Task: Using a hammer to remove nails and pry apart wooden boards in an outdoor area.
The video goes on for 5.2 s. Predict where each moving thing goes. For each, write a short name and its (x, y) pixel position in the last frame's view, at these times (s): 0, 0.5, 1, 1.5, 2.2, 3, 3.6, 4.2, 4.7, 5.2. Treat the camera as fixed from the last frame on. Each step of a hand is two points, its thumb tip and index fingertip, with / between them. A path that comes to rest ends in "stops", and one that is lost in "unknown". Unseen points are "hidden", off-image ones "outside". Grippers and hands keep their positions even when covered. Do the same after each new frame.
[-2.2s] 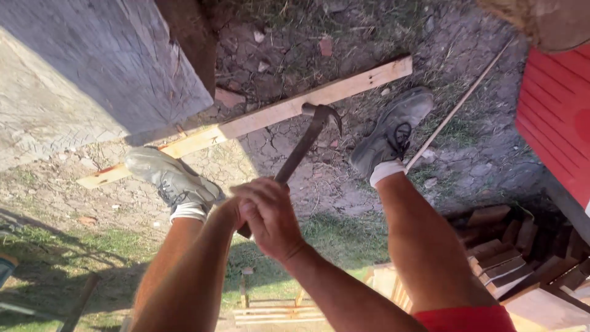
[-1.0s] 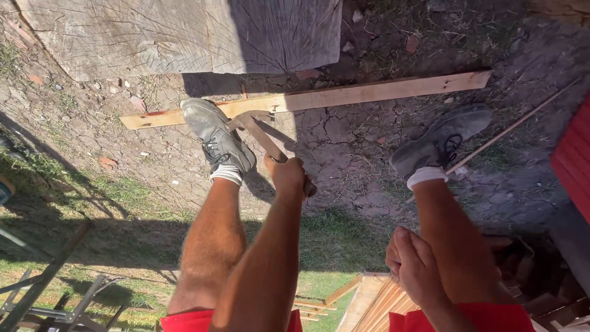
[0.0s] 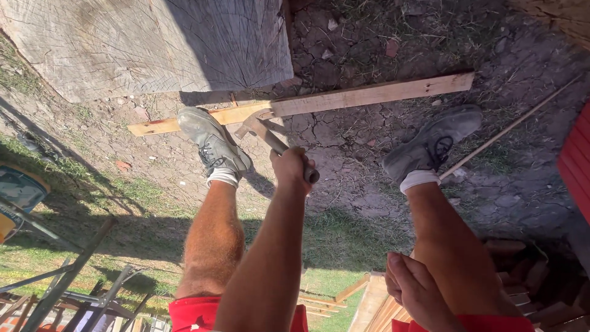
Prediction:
metal claw hammer: (274, 143) (235, 153) (175, 211) (107, 275) (166, 249) (147, 166) (130, 164) (120, 167) (127, 160) (133, 159)
left hand: (303, 156)/(289, 147) (235, 188)/(234, 172) (147, 271)/(176, 218) outside/(115, 282) (165, 295)/(157, 296) (135, 178)/(156, 181) (107, 171)/(129, 161) (90, 174)/(116, 164) (95, 173)/(124, 159) (108, 173)/(128, 159)
right hand: (390, 255)/(402, 281) (319, 229)/(330, 249) (277, 189)/(271, 198) (161, 184)/(179, 222) (182, 235)/(196, 226) (148, 155)/(156, 174) (144, 149)/(143, 166) (143, 147)/(146, 162) (147, 141)/(151, 156) (151, 142)/(150, 157)

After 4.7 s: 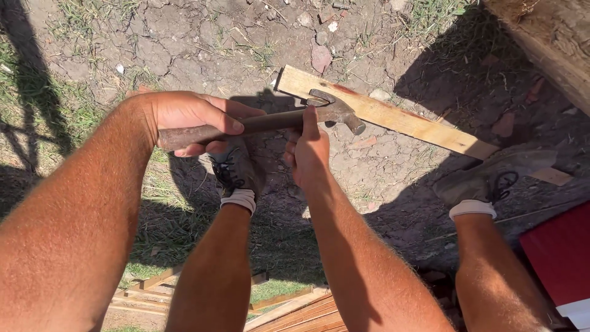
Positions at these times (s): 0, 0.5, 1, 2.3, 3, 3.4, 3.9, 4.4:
metal claw hammer: (272, 123) (269, 122) (282, 130) (272, 123) (286, 133) (296, 144) (361, 186) (300, 164)
left hand: (239, 131)/(268, 120) (234, 133)/(257, 118) (262, 149)/(275, 125) (237, 134)/(258, 119) (265, 142)/(274, 124) (284, 163)/(288, 144) (404, 242)/(361, 200) (276, 200)/(288, 168)
right hand: (311, 107)/(299, 129) (308, 109)/(286, 127) (315, 108)/(302, 128) (306, 107)/(289, 122) (317, 109)/(306, 126) (319, 116)/(311, 132) (343, 141)/(337, 165) (332, 136)/(314, 149)

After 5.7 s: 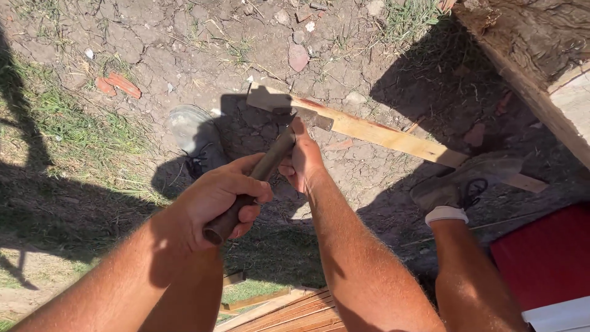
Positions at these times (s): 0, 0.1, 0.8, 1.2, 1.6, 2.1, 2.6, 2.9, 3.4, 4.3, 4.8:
metal claw hammer: (272, 159) (279, 162) (361, 179) (378, 237) (365, 247) (321, 213) (357, 228) (425, 259) (404, 249) (570, 267) outside
long narrow wooden plank: (392, 139) (392, 139) (392, 139) (392, 139) (392, 139) (392, 139) (392, 139) (392, 139) (396, 138) (489, 140) outside
left hand: (268, 183)/(270, 151) (282, 190)/(276, 156) (406, 225)/(365, 193) (350, 322)/(347, 269) (342, 303)/(336, 249) (316, 277)/(302, 231) (342, 305)/(332, 250) outside/(365, 296) (253, 70)/(245, 81) outside/(567, 133) unknown
right hand: (297, 117)/(283, 139) (298, 118)/(285, 141) (356, 153)/(359, 174) (411, 150)/(395, 160) (400, 204)/(406, 231) outside (452, 241)/(422, 226) (412, 242)/(415, 242) (401, 280)/(395, 264) (510, 264)/(495, 233) outside

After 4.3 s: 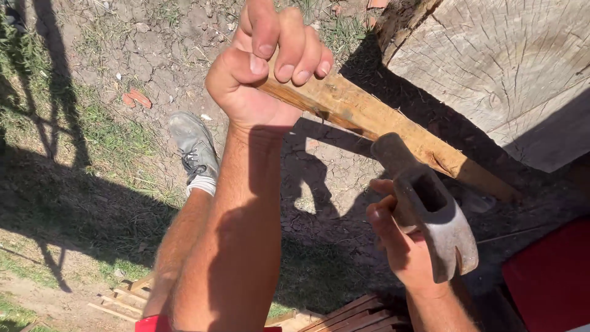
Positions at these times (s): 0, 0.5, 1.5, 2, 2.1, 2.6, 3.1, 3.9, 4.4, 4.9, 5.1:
metal claw hammer: (424, 207) outside hidden outside outside outside outside outside outside outside outside
long narrow wooden plank: (392, 124) (585, 236) hidden outside outside outside outside outside outside outside outside
right hand: (374, 204)/(374, 187) outside unknown

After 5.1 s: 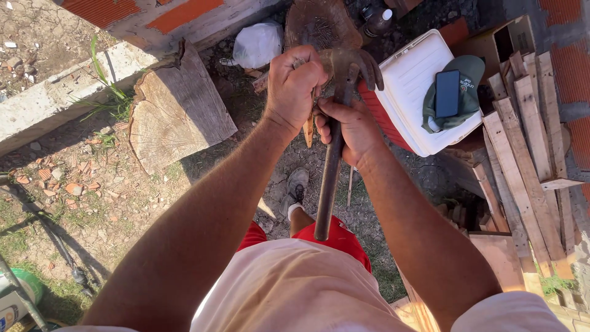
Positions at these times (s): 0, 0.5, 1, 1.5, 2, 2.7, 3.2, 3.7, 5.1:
metal claw hammer: (336, 136) (348, 131) (377, 173) (418, 142) (399, 170) (389, 173) (384, 134) (354, 133) (335, 159)
long narrow wooden plank: (310, 115) (310, 115) (315, 121) (317, 130) (308, 129) (313, 127) (308, 126) (302, 131) (295, 94)
left hand: (319, 73)/(320, 83) (338, 101)/(296, 79) (315, 72)/(290, 88) (335, 78)/(317, 85) (306, 97)/(303, 103) (332, 74)/(319, 59) (315, 81)/(309, 64) (313, 82)/(306, 66) (282, 50)/(277, 51)
right hand: (318, 102)/(320, 106) (338, 85)/(343, 92) (330, 126)/(338, 141) (344, 118)/(359, 134) (342, 153)/(345, 145) (353, 153)/(345, 135) (356, 139)/(360, 134) (337, 140)/(345, 138) (329, 167)/(333, 156)

